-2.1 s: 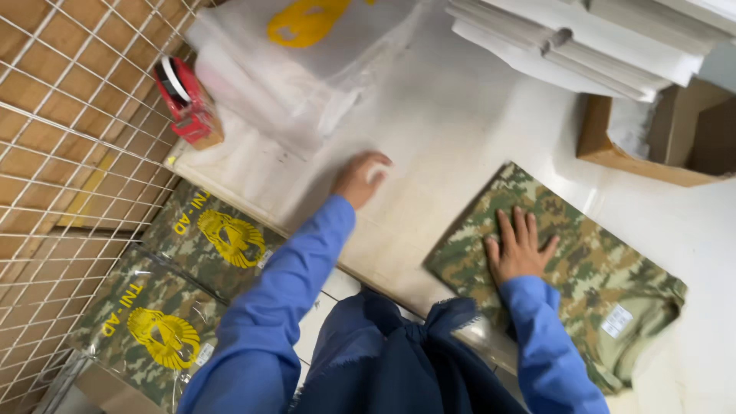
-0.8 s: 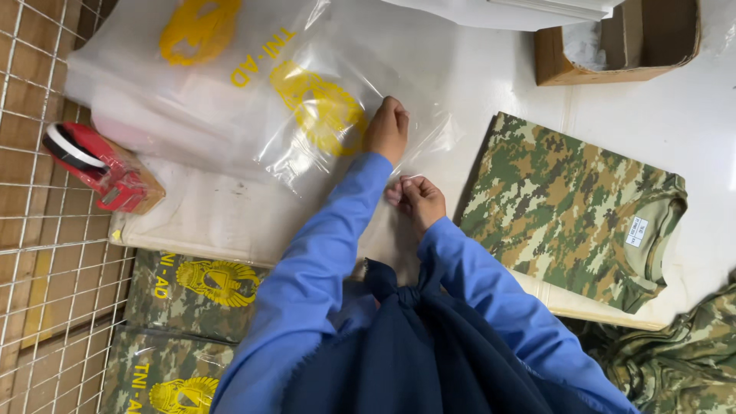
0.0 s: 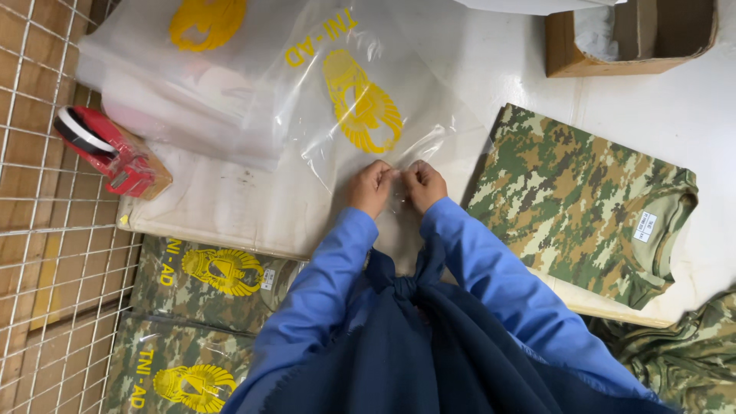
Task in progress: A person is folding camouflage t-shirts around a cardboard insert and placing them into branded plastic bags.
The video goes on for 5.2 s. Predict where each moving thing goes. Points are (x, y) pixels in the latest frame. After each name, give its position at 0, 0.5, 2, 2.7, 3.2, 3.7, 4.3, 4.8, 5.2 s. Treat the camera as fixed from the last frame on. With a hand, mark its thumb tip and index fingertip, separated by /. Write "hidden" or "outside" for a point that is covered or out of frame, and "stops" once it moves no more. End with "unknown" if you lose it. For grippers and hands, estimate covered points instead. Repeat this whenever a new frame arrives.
camouflage t-shirt: (581, 205) (581, 205) (600, 191) (579, 171) (574, 159) (485, 181) (464, 207) (495, 225) (489, 216)
clear plastic bag with yellow logo: (366, 101) (401, 84) (427, 91) (431, 91) (419, 108) (423, 69) (452, 178) (487, 211) (483, 214)
left hand: (396, 177)/(394, 182) (423, 156)/(419, 140) (447, 196)/(428, 198) (466, 195)/(459, 205) (468, 210)/(460, 220) (416, 121)/(409, 129) (422, 306)/(418, 313) (466, 358)/(464, 365) (464, 348)/(464, 347)
right hand: (404, 175)/(408, 184) (489, 169)/(488, 148) (486, 251)/(484, 208) (474, 201)/(461, 184) (486, 172)/(490, 162) (537, 105)/(549, 106) (554, 275)/(566, 278) (601, 314)/(609, 317) (612, 302)/(614, 306)

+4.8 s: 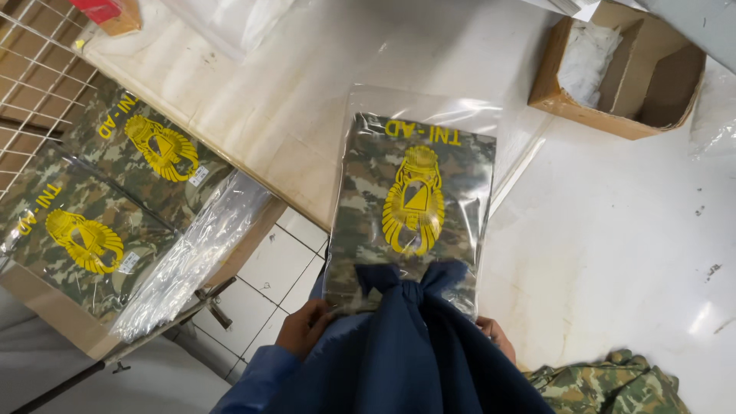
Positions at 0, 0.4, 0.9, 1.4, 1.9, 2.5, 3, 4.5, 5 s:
camouflage t-shirt: (412, 213) (405, 197) (417, 192) (212, 218) (117, 166) (138, 157) stops
clear plastic bag with yellow logo: (414, 201) (405, 199) (417, 201) (207, 227) (114, 168) (131, 156) stops
left hand: (330, 322)/(325, 327) (331, 311)/(333, 311) (334, 283)/(327, 274) (221, 304)/(211, 291) (166, 236)/(152, 227) (214, 194)/(201, 168) (414, 393)/(437, 393) unknown
right hand: (469, 340)/(475, 345) (479, 327)/(479, 332) (485, 333)/(485, 306) (326, 284)/(318, 230) (238, 181)/(250, 174) (354, 313)/(356, 307) outside unknown

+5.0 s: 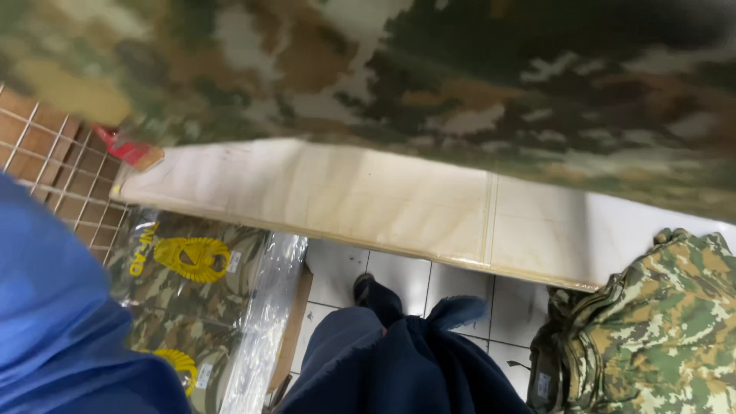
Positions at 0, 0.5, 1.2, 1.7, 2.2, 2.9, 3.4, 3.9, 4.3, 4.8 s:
camouflage t-shirt: hidden (467, 173) (458, 164) (458, 164) (458, 164) (458, 164) (458, 164) (458, 164) (457, 121) (447, 170)
white cardboard insert: hidden hidden hidden hidden (588, 54) (423, 208) (344, 188) (350, 176) (342, 212) (342, 212)

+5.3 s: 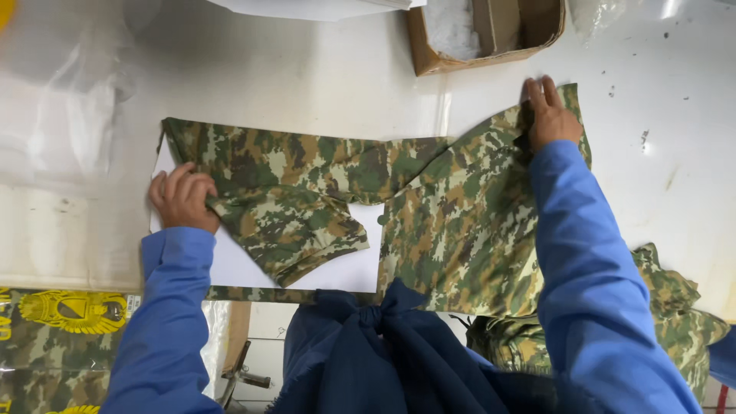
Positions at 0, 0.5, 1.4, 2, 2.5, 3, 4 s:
camouflage t-shirt: (397, 207) (400, 222) (391, 201) (392, 204) (385, 192) (401, 178) (390, 190)
left hand: (201, 201)/(213, 202) (189, 183)/(197, 187) (247, 190)/(224, 158) (272, 327)/(259, 317) (273, 146)/(274, 134) (356, 241)/(374, 194) (338, 201)/(330, 184)
right hand: (547, 126)/(530, 89) (546, 230)/(544, 207) (310, 260)/(290, 258) (318, 245)/(300, 237) (367, 220)/(366, 202) (526, 301)/(550, 313) (550, 221)/(569, 201)

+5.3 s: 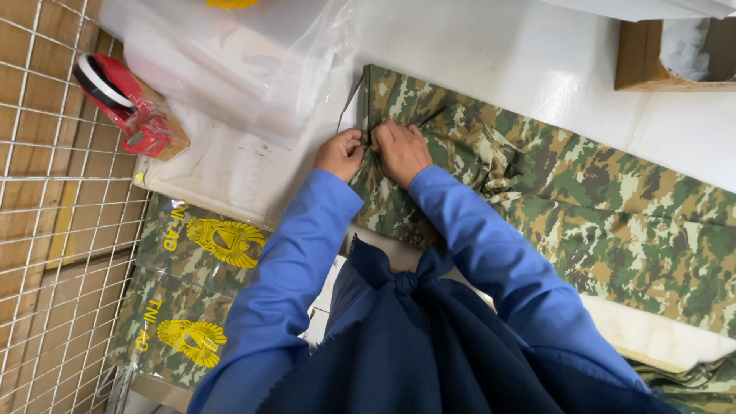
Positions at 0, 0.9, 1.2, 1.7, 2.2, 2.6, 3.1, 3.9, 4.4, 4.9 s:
camouflage t-shirt: (535, 195) (538, 202) (526, 195) (536, 183) (491, 189) (511, 168) (554, 195) (507, 178) (525, 190) (487, 177)
white cardboard insert: (354, 113) (354, 113) (354, 113) (354, 113) (354, 113) (354, 113) (354, 113) (354, 113) (463, 109) (414, 84)
small clear plastic clip: hidden hidden (534, 97) (361, 144) (369, 142) (359, 141) (369, 143) (492, 110) stops
left hand: (370, 150)/(367, 137) (374, 160)/(361, 153) (381, 157)/(368, 144) (378, 158)/(369, 146) (376, 156)/(365, 141) (379, 157)/(366, 137) (371, 157)/(359, 145) (514, 227)/(525, 190) (549, 270)/(554, 254) (413, 187)/(416, 163)
right hand: (369, 148)/(379, 150) (675, 54)/(688, 66) (509, 87)/(514, 87) (366, 141)/(366, 141) (371, 135)/(364, 142) (360, 138)/(363, 144) (477, 130)/(505, 108) (720, 260)/outside (621, 140)/(618, 134) (579, 93)/(587, 86)

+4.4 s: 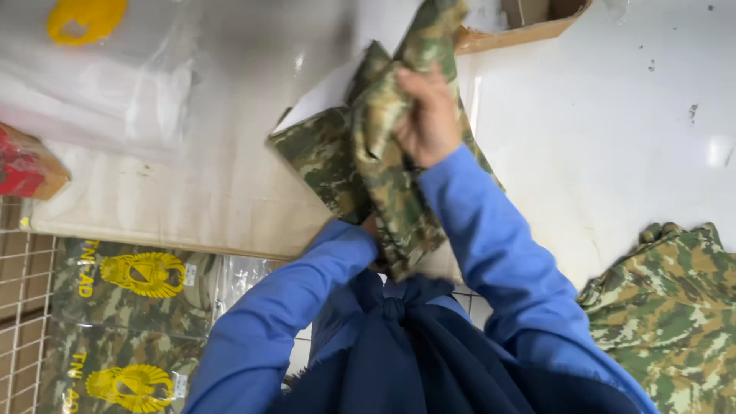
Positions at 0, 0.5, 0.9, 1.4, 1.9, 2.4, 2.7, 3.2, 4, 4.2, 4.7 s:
camouflage t-shirt: (385, 155) (370, 154) (367, 155) (358, 144) (362, 143) (364, 168) (363, 166) (365, 163) (360, 157) stops
white cardboard insert: (322, 98) (290, 87) (292, 94) (310, 87) (328, 80) (349, 73) (349, 73) (349, 73) (349, 73) (349, 73) (354, 63)
left hand: (422, 222)/(425, 206) (303, 179)/(302, 156) (303, 152)/(305, 140) (304, 44)/(300, 49) (302, 82)/(296, 57) (315, 183)/(303, 175) (311, 188)/(316, 174) (293, 86)/(286, 93) (389, 94)/(377, 57) (388, 95)/(377, 58) (295, 98)/(261, 78)
right hand: (412, 85)/(413, 81) (417, 64)/(423, 58) (411, 46)/(412, 46) (412, 53)/(415, 57) (397, 64)/(411, 45) (432, 168)/(442, 164) (420, 174)/(420, 158) (409, 71)/(412, 82) (373, 128)/(367, 125) (361, 141)/(367, 142) (433, 173)/(433, 158)

